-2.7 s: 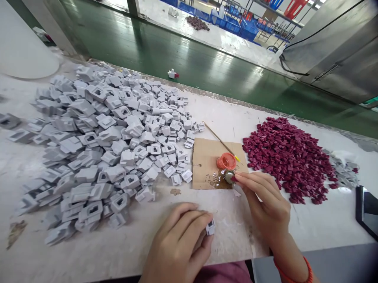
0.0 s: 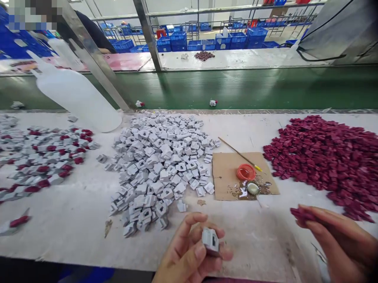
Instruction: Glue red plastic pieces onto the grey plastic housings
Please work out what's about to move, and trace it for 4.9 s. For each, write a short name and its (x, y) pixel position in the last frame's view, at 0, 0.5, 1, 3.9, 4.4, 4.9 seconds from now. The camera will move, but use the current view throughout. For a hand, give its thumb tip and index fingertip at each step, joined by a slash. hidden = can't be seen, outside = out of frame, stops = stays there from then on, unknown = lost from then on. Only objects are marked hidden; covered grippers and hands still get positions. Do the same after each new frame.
grey plastic housing: (182, 206) (182, 206) (182, 206) (216, 230) (224, 239) (231, 248)
red plastic piece: hidden hidden hidden (278, 204) (256, 189) (254, 189)

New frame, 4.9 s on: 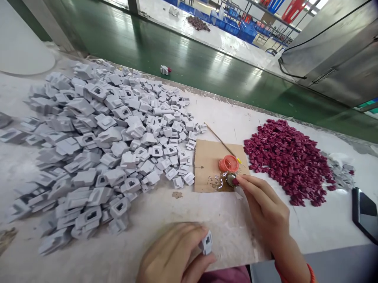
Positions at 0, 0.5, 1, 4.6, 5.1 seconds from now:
grey plastic housing: (206, 243) (204, 236) (201, 237) hidden hidden
red plastic piece: (236, 182) (216, 237) (209, 233) hidden hidden
red plastic piece: hidden hidden hidden (258, 196) (237, 181)
left hand: (207, 249)/(206, 231) (202, 239)/(204, 229) (202, 237)/(203, 230) unknown
right hand: (245, 188)/(236, 178) (230, 242)/(224, 238) (220, 239)/(212, 236) (265, 203)/(263, 191) (247, 186)/(238, 179)

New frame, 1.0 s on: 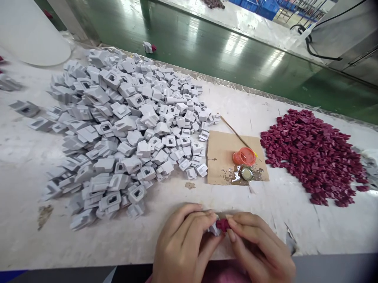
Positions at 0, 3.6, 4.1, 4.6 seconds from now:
red plastic piece: hidden (278, 192) (254, 175) (259, 178)
right hand: (234, 232)/(227, 228) (286, 200)/(285, 187) (264, 181)/(256, 173) (267, 187)/(266, 179)

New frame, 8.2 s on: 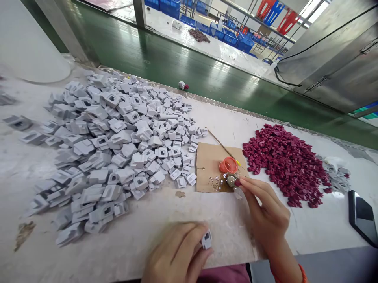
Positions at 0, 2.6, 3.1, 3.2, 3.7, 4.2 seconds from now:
grey plastic housing: hidden (131, 193) (176, 216) (183, 220) (217, 237) (213, 232)
red plastic piece: hidden hidden (244, 182) (240, 183) (238, 182) (223, 233)
left hand: (202, 244)/(207, 230) (144, 192)/(147, 188) unknown

